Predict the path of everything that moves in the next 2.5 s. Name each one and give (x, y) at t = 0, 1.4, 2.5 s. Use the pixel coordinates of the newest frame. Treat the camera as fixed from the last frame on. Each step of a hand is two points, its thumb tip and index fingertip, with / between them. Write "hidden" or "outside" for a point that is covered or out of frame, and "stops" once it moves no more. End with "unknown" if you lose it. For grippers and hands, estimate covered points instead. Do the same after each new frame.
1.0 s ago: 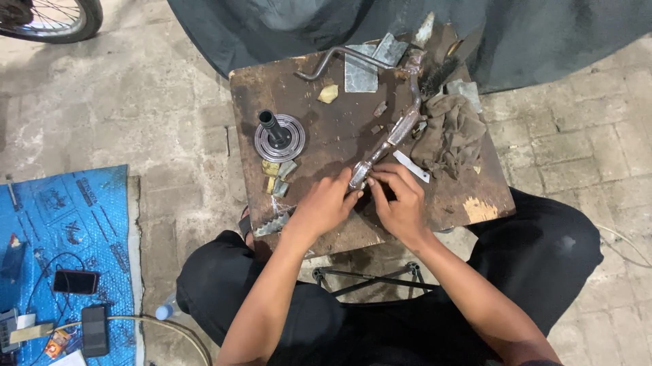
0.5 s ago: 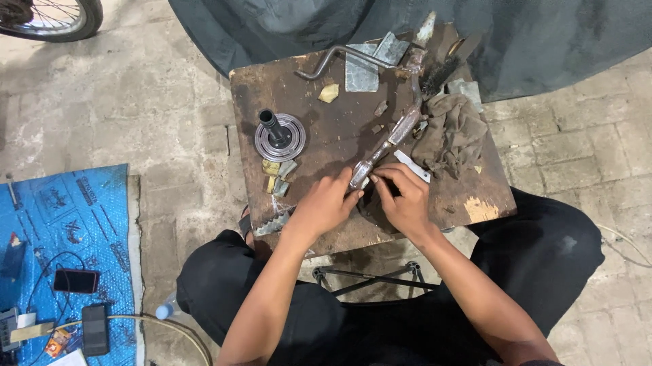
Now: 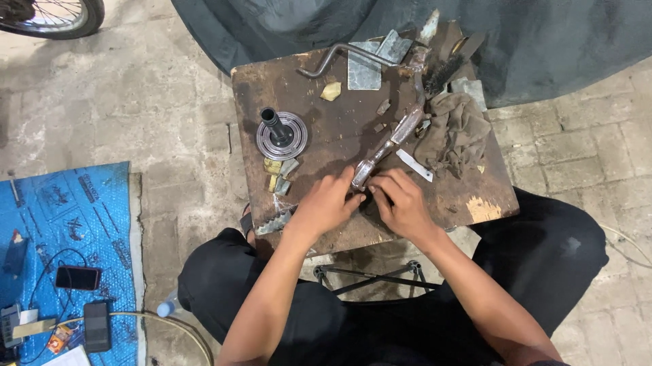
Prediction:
small abrasive piece: hidden (370, 182) (380, 171)
right hand: (371, 186)/(370, 187) (374, 180)/(369, 175) (388, 167)/(383, 169)

